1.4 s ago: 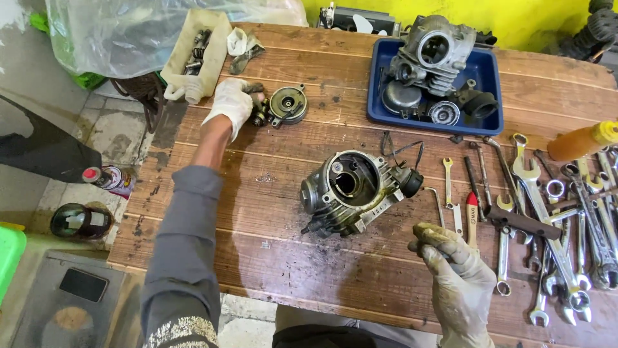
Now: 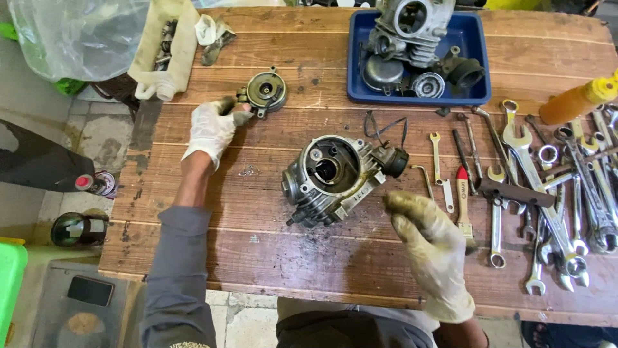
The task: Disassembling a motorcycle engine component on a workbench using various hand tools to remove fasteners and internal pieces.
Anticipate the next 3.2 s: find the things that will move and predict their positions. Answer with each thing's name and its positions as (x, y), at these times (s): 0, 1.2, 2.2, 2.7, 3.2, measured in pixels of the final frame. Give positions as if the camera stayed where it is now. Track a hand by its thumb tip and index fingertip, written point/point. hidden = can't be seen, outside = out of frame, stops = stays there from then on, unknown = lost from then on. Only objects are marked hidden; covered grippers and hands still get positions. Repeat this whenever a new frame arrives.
grey metal engine cylinder head: (336, 179) (350, 232) (353, 230) (347, 214) (361, 210)
small metal camshaft with bearing: (241, 100) (269, 112) stops
left hand: (249, 107)/(232, 98) (341, 299)/(350, 254) (372, 243)/(355, 176) (310, 193)/(326, 185) (348, 203)/(350, 165)
right hand: (396, 222)/(396, 199) (399, 276)/(412, 250) (391, 269)/(415, 247) (376, 262)/(400, 258) (446, 259)/(459, 243)

